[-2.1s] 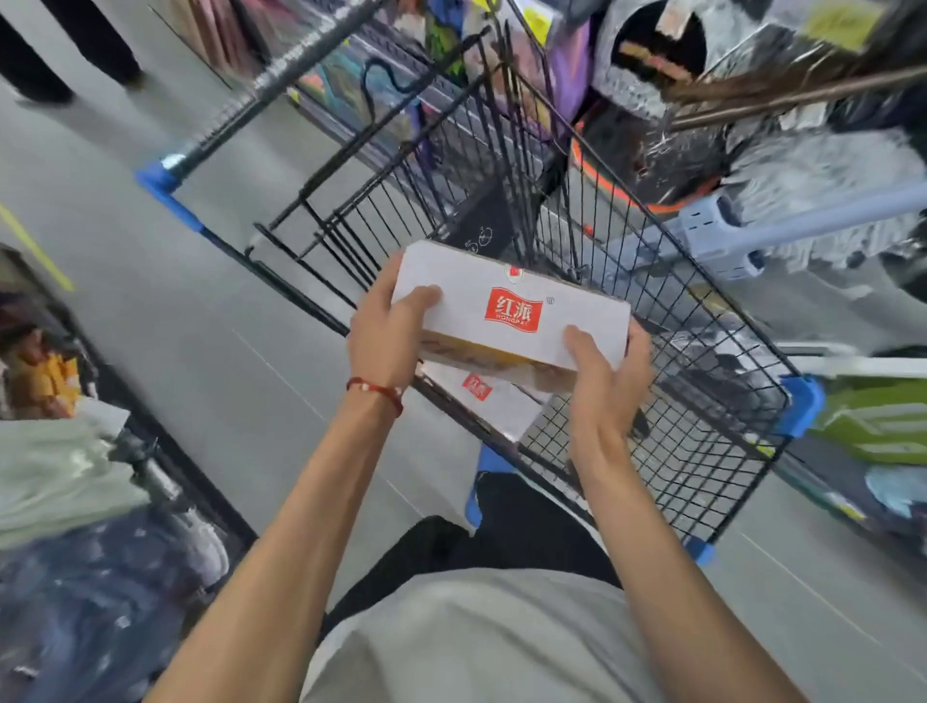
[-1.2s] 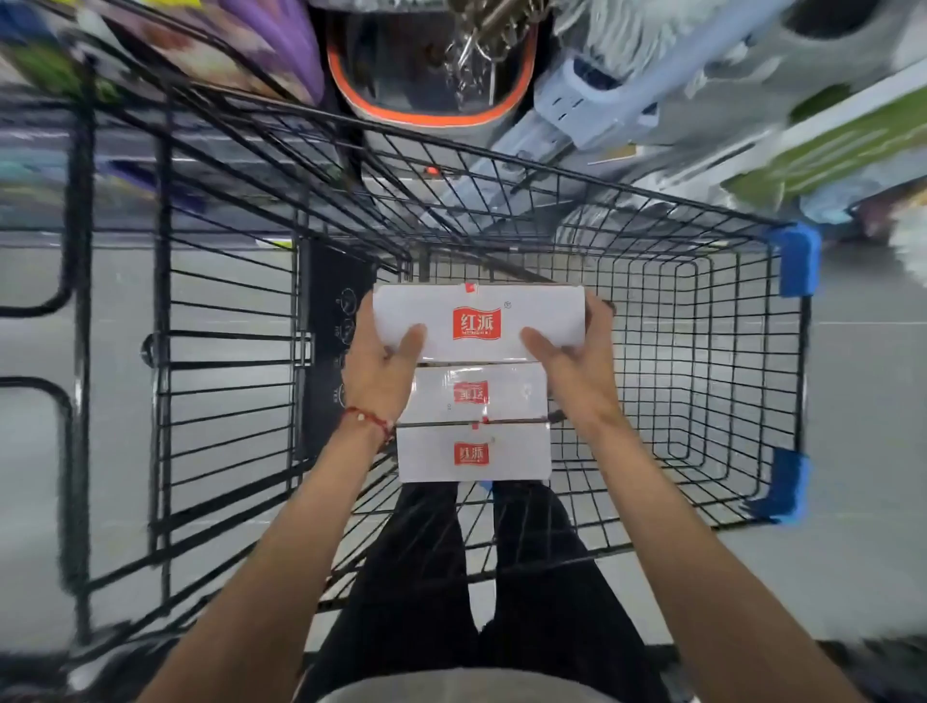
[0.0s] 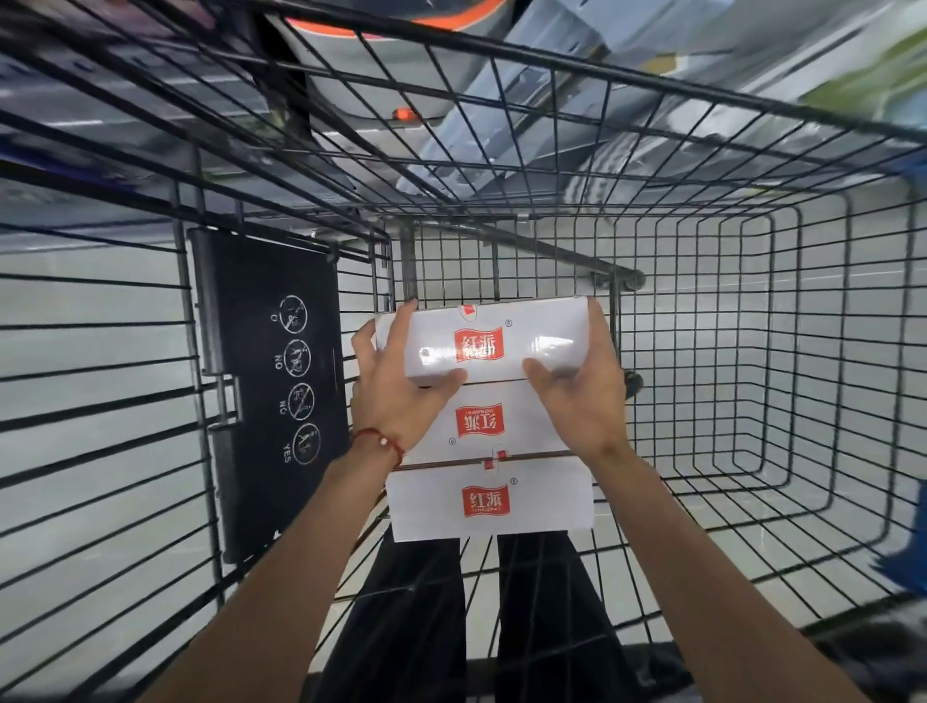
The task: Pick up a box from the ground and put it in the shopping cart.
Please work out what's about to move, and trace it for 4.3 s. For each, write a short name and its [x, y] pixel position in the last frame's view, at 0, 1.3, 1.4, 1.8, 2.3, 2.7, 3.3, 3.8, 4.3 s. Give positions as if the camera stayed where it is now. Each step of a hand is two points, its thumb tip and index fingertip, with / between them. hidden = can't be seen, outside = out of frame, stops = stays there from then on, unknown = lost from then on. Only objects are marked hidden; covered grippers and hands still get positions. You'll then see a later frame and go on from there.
white and orange snack box with red logo: [482, 341] [433, 277] [433, 277] [433, 277] [433, 277] hidden hidden hidden hidden
left hand: [464, 374]/[412, 303] outside/[779, 662] outside outside outside outside outside outside outside
right hand: [522, 358]/[578, 298] outside outside outside outside outside outside outside outside

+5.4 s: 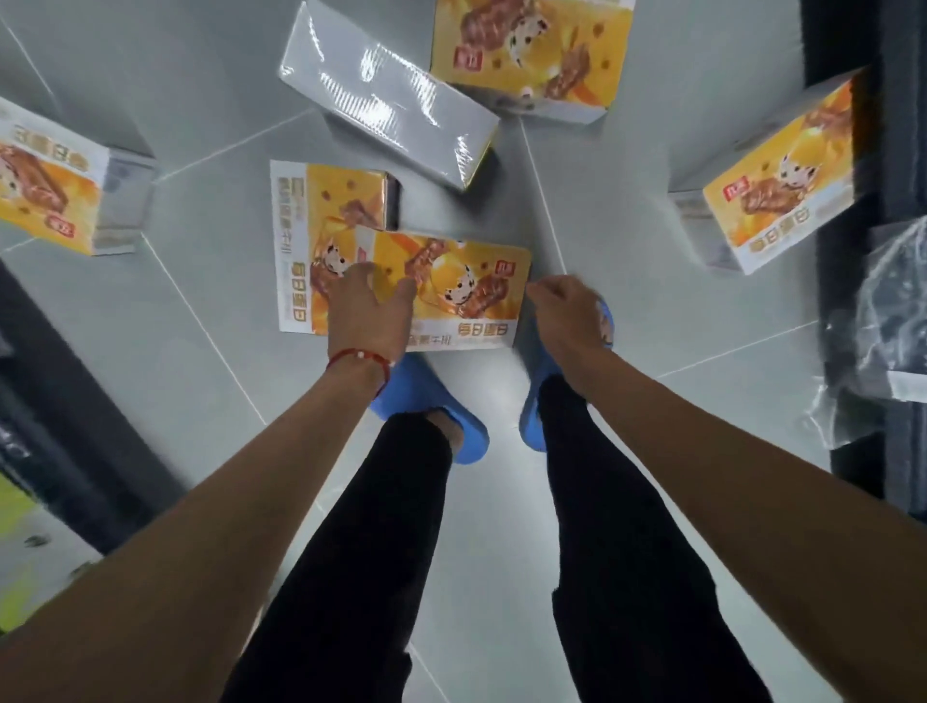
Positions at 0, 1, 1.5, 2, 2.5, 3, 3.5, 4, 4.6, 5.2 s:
white and orange snack box with red logo: [442, 290] [450, 340] [354, 390] hidden hidden hidden hidden outside outside outside
left hand: [411, 277]/[375, 267] [333, 275]/[316, 258] unknown
right hand: [537, 292]/[530, 292] [520, 275]/[540, 275] unknown

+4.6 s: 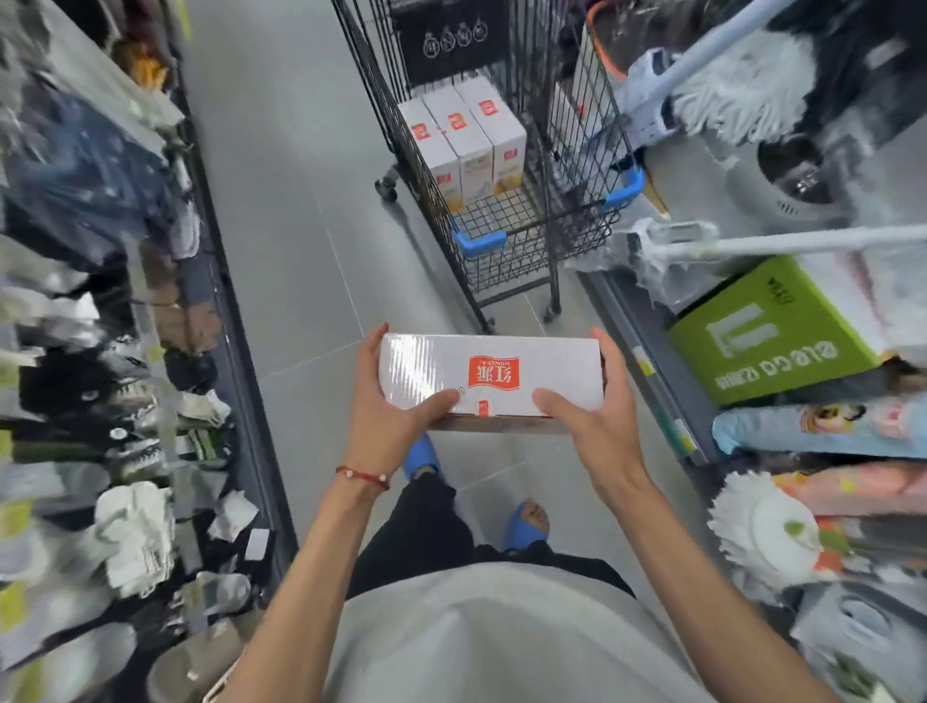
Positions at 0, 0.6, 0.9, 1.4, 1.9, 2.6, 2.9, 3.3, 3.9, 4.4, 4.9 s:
white and orange snack box with red logo: [492, 377] [353, 145] [358, 50] outside outside [494, 16] [518, 32] [535, 58] [525, 112] stops
left hand: [453, 398]/[396, 330] [305, 135]/[262, 73] [316, 31]/outside outside outside outside [501, 2]/outside [521, 24]/[530, 10] [512, 91]/[518, 70] [510, 88]/[499, 90] [491, 81]/[493, 68]
right hand: [536, 398]/[588, 331] [383, 156]/[438, 109] [388, 47]/[441, 18] outside outside [492, 25]/[551, 33] [518, 46]/[562, 39] [534, 67]/[572, 72] [534, 114]/[560, 128] [528, 119]/[547, 134] [509, 117]/[520, 123]

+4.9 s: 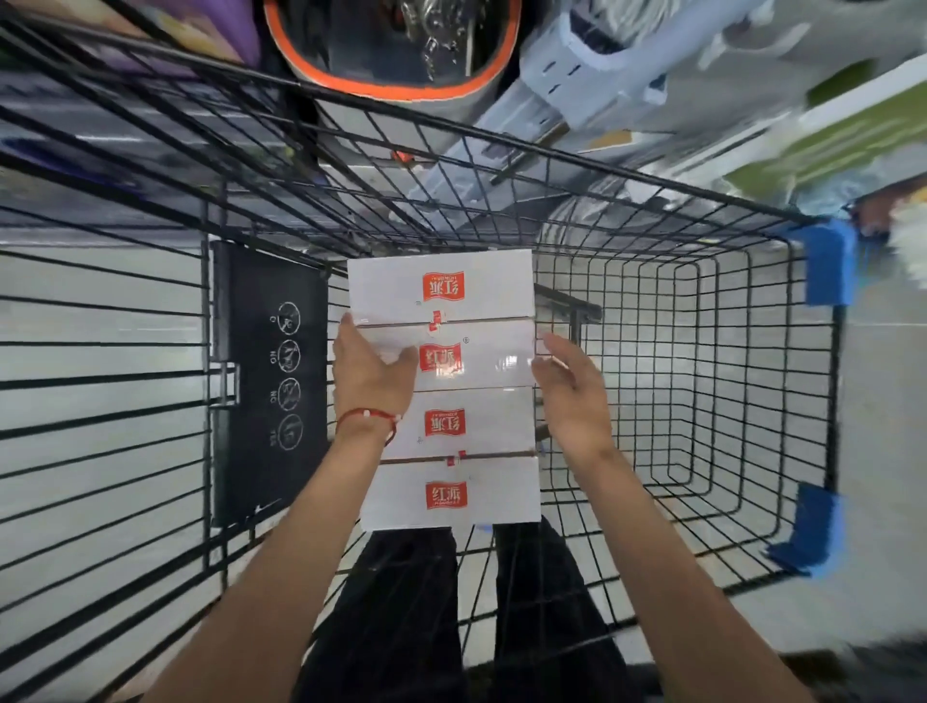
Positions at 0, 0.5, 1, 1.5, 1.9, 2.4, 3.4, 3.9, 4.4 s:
left hand: [414, 347]/[357, 316] [598, 502]/[583, 446] outside outside outside outside outside outside outside
right hand: [538, 360]/[539, 337] [718, 522]/[727, 501] outside outside outside outside outside outside outside

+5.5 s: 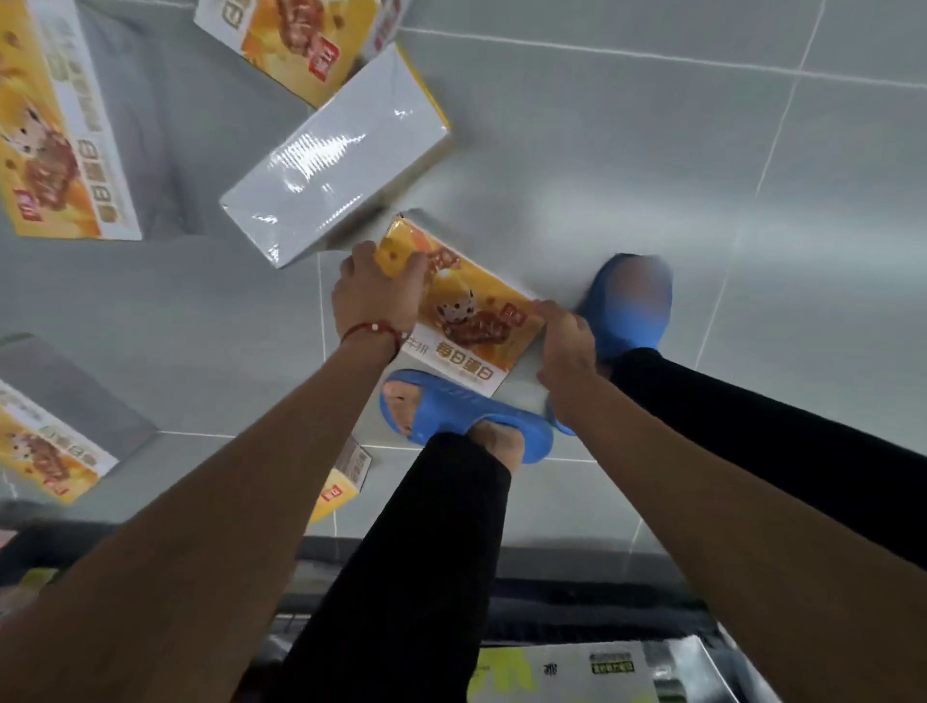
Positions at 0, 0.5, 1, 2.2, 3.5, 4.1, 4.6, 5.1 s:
white and orange snack box with red logo: [461, 307] [461, 310] [494, 379] hidden hidden hidden hidden hidden
left hand: [423, 247]/[381, 247] [410, 223]/[389, 227] [357, 325]/[336, 295] unknown
right hand: [538, 309]/[542, 319] [512, 280]/[521, 294] [605, 337]/[637, 290] unknown

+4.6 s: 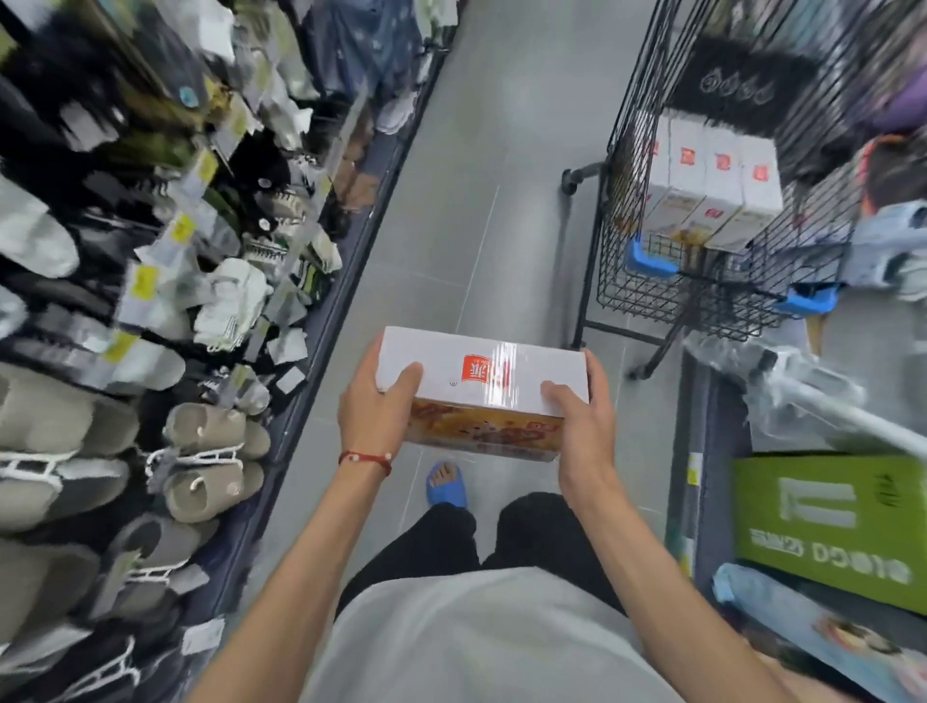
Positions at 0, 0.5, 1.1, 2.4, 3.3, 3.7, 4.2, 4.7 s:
white and orange snack box with red logo: [482, 391] [520, 220] [613, 89] [695, 201] [630, 246] [623, 249] [629, 262] [629, 262]
left hand: [413, 367]/[398, 333] [477, 154]/[467, 141] outside [726, 126]/[739, 119] [651, 186]/[665, 189] [647, 186]/[662, 194] [669, 173]/[673, 184] [703, 190]/[701, 208]
right hand: [548, 388]/[575, 351] [585, 201]/[609, 185] [666, 77]/[696, 57] [721, 178]/[757, 219] [646, 241]/[673, 277] [635, 254]/[659, 276] [660, 237]/[669, 253] [650, 240]/[670, 247]

